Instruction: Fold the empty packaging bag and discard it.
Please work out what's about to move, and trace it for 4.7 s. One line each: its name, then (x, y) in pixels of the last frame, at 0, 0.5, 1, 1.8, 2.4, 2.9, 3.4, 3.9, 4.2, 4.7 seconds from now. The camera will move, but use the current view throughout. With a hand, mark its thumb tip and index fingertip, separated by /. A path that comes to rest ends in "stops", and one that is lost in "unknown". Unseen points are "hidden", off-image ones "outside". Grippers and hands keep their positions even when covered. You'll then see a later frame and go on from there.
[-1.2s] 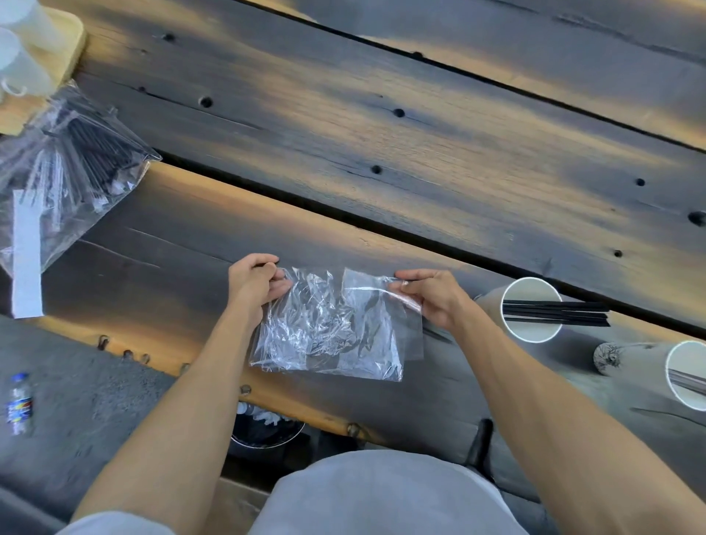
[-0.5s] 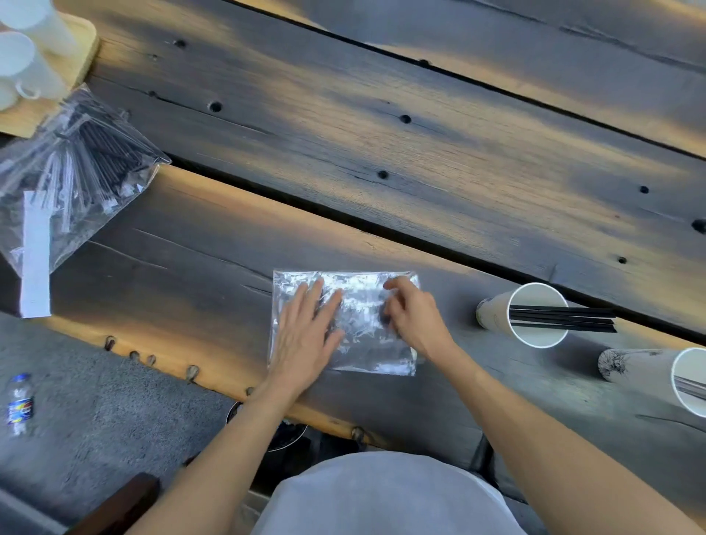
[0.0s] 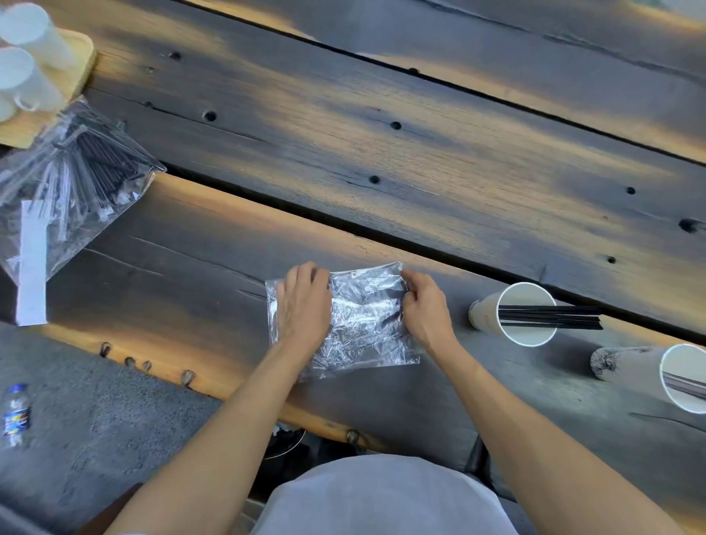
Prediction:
empty clear plastic bag: (346, 320) (358, 299) (355, 295) (370, 374) (274, 467) (220, 477) (267, 445) (273, 429) (272, 435) (274, 427)
left hand: (325, 290)/(326, 276) (326, 278)/(323, 277) (309, 298)/(309, 301) (298, 390)/(306, 390) outside/(229, 530) outside (257, 498)/(251, 498) (248, 465)/(244, 453) (241, 459)/(241, 452) (240, 447)/(245, 445)
right hand: (416, 294)/(405, 271) (417, 304)/(432, 280) (393, 289)/(397, 293) (416, 307)/(425, 323) (260, 459)/(260, 463) (216, 483)/(221, 488) (284, 438)/(279, 441) (297, 427)/(290, 431) (296, 432)/(289, 436) (298, 425)/(295, 430)

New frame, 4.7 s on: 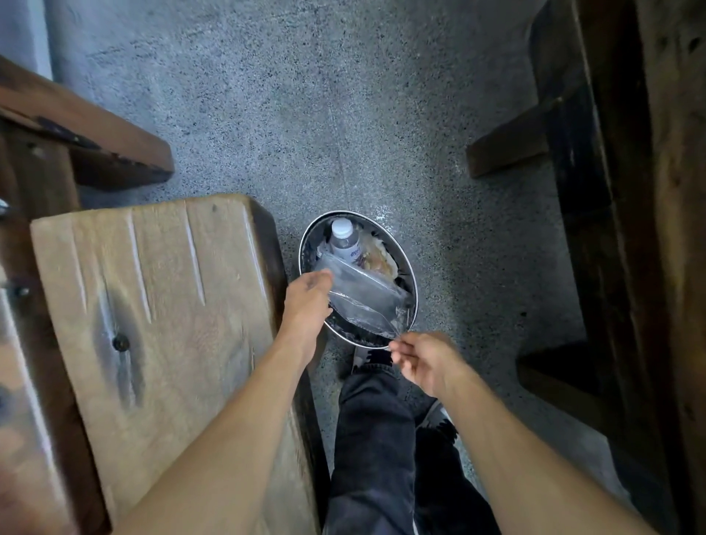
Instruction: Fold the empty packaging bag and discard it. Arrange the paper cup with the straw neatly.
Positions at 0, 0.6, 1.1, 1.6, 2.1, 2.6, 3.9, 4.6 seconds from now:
left hand: (330, 272)/(336, 277) (345, 273)/(334, 271) unknown
right hand: (404, 343)/(397, 343) (410, 307)/(413, 315) unknown

